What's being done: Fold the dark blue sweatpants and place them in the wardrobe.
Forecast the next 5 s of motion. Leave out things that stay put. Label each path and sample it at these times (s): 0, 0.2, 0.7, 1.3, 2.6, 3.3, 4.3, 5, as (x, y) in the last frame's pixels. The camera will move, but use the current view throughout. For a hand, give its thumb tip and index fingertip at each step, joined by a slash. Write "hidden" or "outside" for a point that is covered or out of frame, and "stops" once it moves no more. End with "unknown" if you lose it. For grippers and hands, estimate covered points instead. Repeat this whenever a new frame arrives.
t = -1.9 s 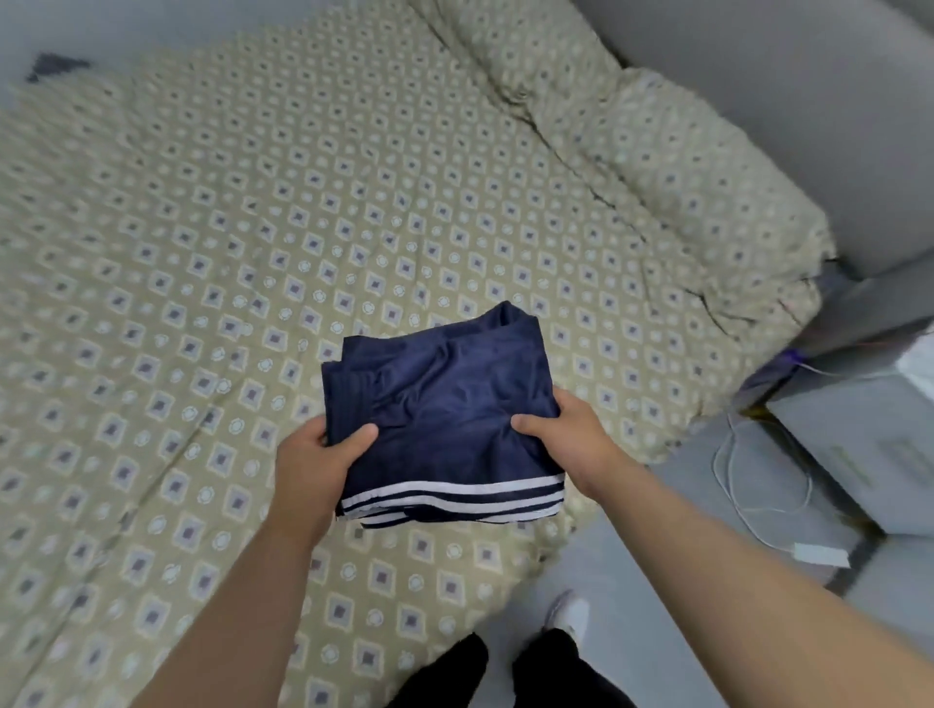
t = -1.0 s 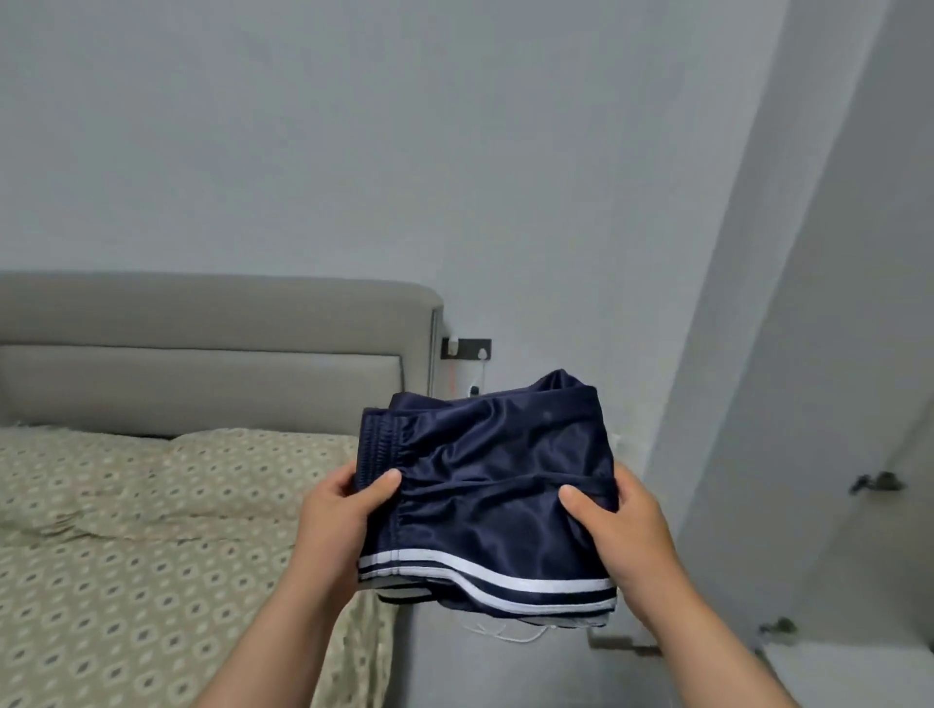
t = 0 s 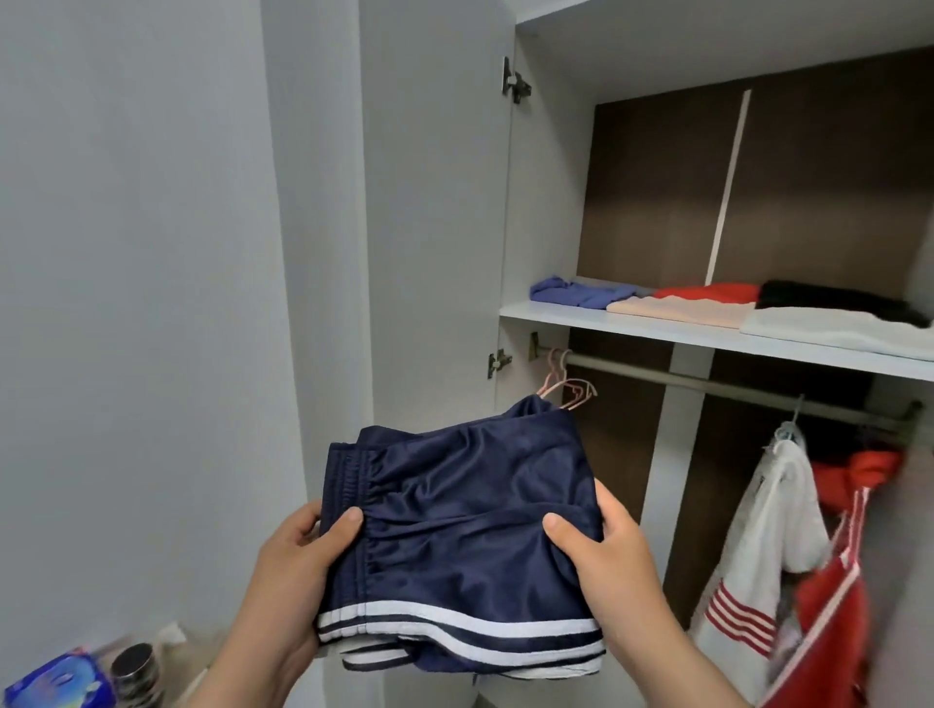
dark blue sweatpants with white stripes: (461, 540) (500, 512) (642, 449) (714, 345) (693, 304) (693, 305) (693, 306) (693, 297)
left hand: (360, 516)/(368, 500) (410, 479)/(416, 465) (566, 412)/(570, 399) (649, 309)/(650, 302) (649, 288)/(656, 289) (679, 300)/(684, 285) (685, 299)/(677, 289) (688, 286)/(692, 284)
right hand: (542, 509)/(567, 477) (578, 493)/(596, 459) (729, 451)/(753, 416) (793, 343)/(804, 312) (747, 302)/(737, 295) (697, 297)/(711, 296) (711, 299)/(725, 305) (762, 296)/(762, 296)

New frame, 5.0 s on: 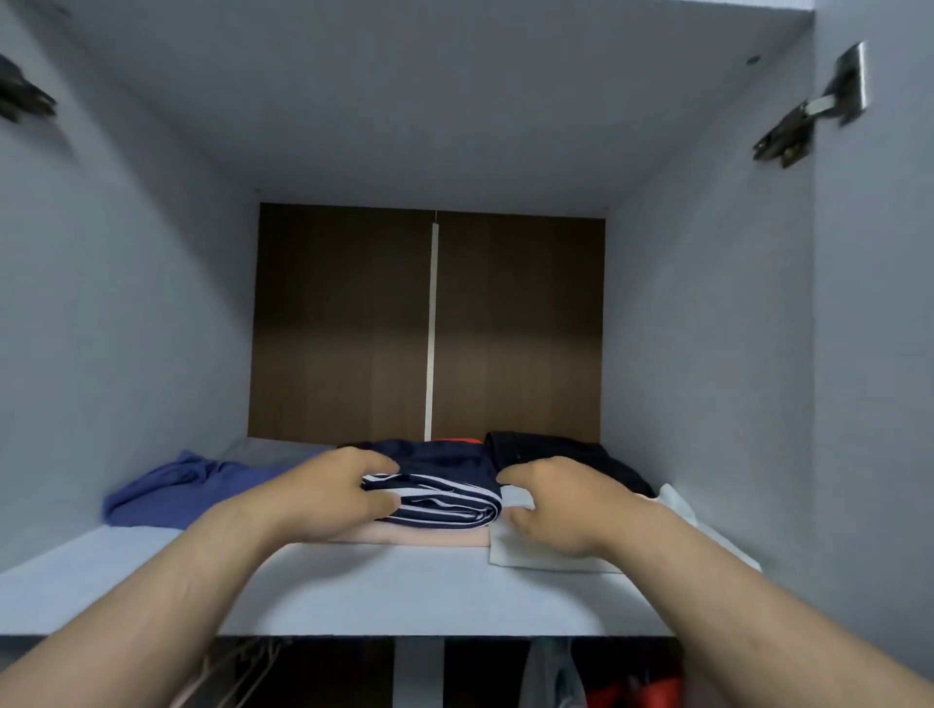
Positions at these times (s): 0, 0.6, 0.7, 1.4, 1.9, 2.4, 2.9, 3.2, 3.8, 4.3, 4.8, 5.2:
white wardrobe door with black handle: (880, 380) (880, 380) (880, 380) (880, 380) (880, 380) (880, 380) outside (906, 638) (706, 567) (703, 571) (684, 571) (694, 602)
left hand: (397, 492)/(403, 483) (348, 706)/(347, 618) outside/(328, 675) outside unknown
right hand: (509, 505)/(506, 496) (490, 666)/(463, 597) outside/(461, 692) outside unknown

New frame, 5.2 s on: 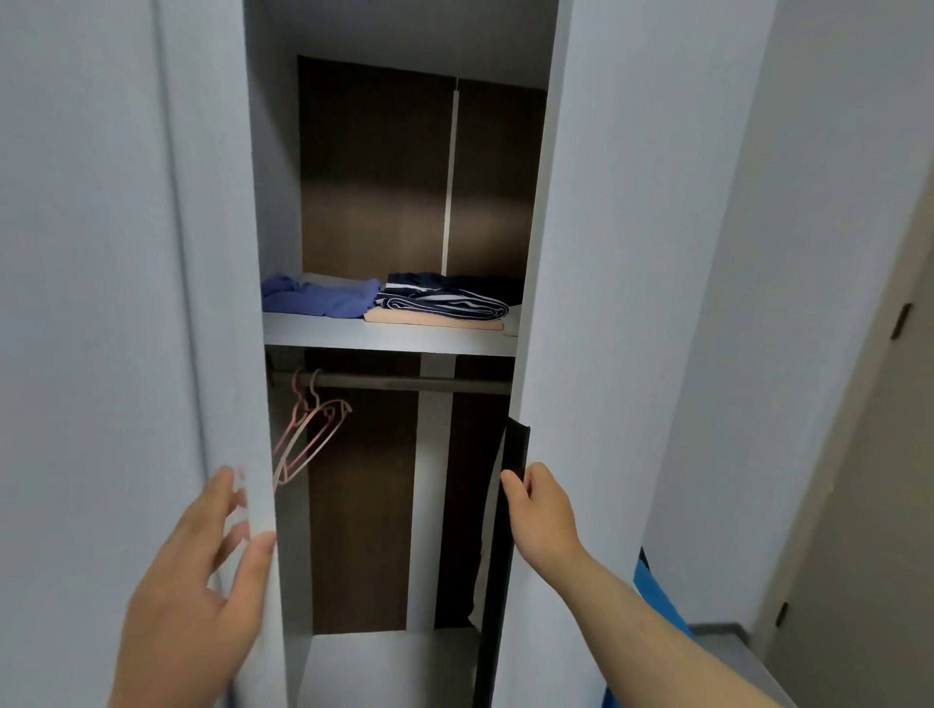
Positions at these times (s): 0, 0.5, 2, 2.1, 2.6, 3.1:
plain white wardrobe door: (228, 350) (294, 347) (330, 273) (328, 274) (322, 284) (317, 285)
white wardrobe door with black handle: (613, 350) (599, 360) (601, 290) (603, 291) (610, 297) (608, 297)
left hand: (273, 541)/(238, 460) (375, 508)/(334, 445) (409, 440)/(382, 385) (408, 440)/(382, 386) (410, 435)/(388, 389) (404, 433)/(387, 389)
right hand: (508, 470)/(514, 494) (498, 469)/(509, 495) (482, 425)/(490, 389) stops

